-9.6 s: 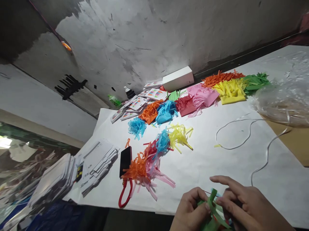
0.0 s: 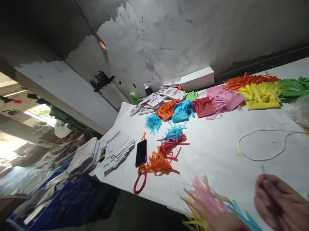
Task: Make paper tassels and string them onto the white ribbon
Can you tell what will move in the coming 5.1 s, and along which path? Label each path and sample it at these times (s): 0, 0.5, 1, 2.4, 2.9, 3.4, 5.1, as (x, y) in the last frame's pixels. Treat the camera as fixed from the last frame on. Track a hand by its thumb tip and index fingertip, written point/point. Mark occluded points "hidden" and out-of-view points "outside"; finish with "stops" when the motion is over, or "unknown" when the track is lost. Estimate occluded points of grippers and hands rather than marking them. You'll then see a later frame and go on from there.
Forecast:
red paper tassel: (170, 146) (172, 146) (194, 153) (215, 194) (220, 192) (221, 191) (232, 185)
orange paper tassel: (158, 163) (158, 163) (201, 182) (202, 174) (203, 176) (202, 173) (158, 143)
left hand: outside (165, 134)/(164, 135) (196, 158)/(195, 160) (215, 197)/(210, 193) (209, 191)/(207, 189) (211, 190)/(208, 190) (145, 140)/(144, 137)

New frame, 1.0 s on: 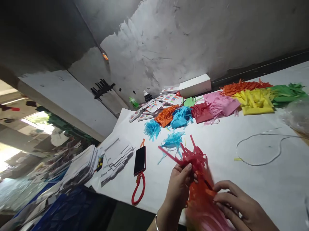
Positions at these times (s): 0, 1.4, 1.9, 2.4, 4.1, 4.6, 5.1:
red paper tassel: (192, 159) (212, 201) (217, 199) (218, 199) (222, 178) stops
orange paper tassel: (200, 189) (201, 182) (202, 183) (201, 181) (156, 151) (162, 162) (186, 181)
blue paper tassel: (173, 141) (173, 141) (173, 141) (173, 141) (173, 141) (175, 141) (205, 178)
left hand: (195, 164)/(194, 167) (215, 205)/(211, 201) (209, 198)/(208, 197) (211, 197)/(209, 198) (144, 147)/(144, 144) (169, 142)/(167, 140) (198, 193)/(208, 185)

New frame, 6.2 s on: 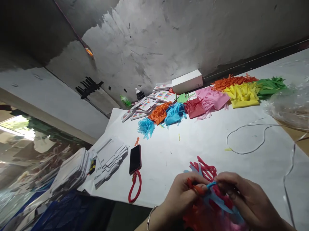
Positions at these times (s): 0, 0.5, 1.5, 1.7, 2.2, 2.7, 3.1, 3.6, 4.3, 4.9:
orange paper tassel: (197, 199) (201, 198) (202, 198) (206, 201) (205, 205) (207, 205) (204, 206) (201, 207) (207, 208) (211, 211)
blue paper tassel: (215, 192) (208, 178) (200, 175) (199, 169) stops
left hand: (210, 188)/(213, 191) (205, 183)/(205, 183) (210, 198)/(211, 185) (218, 203)/(222, 191) (200, 181)/(203, 180) (204, 186)/(205, 187) (202, 186)/(203, 188) (202, 186)/(204, 192) (208, 192)/(208, 196) (212, 198)/(218, 204)
right hand: (222, 184)/(216, 183) (218, 190)/(212, 192) (220, 188)/(215, 189) (213, 192)/(206, 189) (217, 193)/(210, 199) (219, 195)/(210, 202) (217, 195)/(212, 208) (216, 197)/(211, 209) (215, 198)/(217, 217) (213, 185)/(215, 198)

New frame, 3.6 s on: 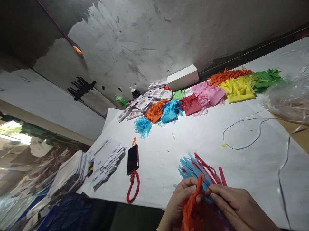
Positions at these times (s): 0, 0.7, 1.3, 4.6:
red paper tassel: (210, 169) (210, 169) (210, 169) (198, 158)
orange paper tassel: (196, 207) (202, 207) (206, 210) (170, 148)
blue paper tassel: (193, 169) (193, 169) (193, 169) (185, 144)
white ribbon: (279, 171) (278, 171) (278, 171) (236, 175)
left hand: (197, 186)/(199, 191) (202, 191)/(203, 195) (208, 196)/(214, 202) (131, 189)/(135, 195)
right hand: (210, 196)/(207, 208) (210, 197)/(213, 215) (208, 184)/(210, 196) (285, 137)/(278, 136)

